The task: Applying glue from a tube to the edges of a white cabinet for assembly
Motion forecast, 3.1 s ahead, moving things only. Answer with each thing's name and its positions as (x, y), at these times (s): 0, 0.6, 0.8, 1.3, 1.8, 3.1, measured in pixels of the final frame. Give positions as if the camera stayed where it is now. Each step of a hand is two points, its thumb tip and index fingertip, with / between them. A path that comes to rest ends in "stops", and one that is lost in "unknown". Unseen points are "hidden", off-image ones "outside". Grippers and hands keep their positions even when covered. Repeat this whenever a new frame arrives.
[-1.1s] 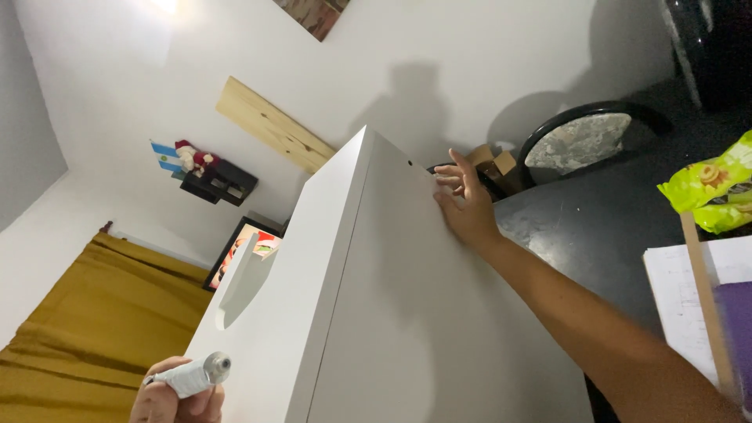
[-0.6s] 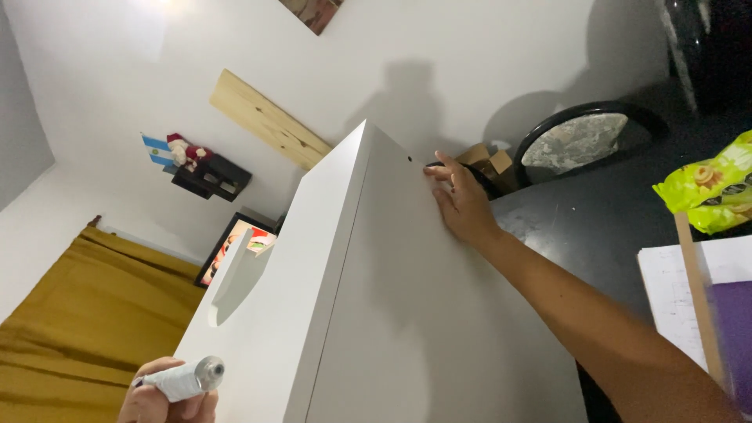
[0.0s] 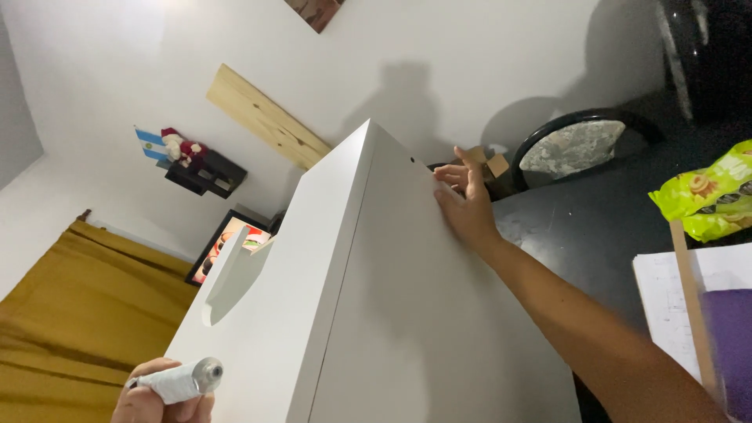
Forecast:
left hand: (165, 386)/(170, 366) (164, 389)/(171, 366) (162, 389)/(170, 366) (142, 383)/(166, 369) (158, 389)/(167, 366) (141, 376)/(173, 364)
right hand: (437, 188)/(458, 149) (436, 187)/(448, 152) (436, 189)/(449, 154) (436, 192)/(448, 158) (435, 191)/(447, 157) (439, 192)/(445, 168)

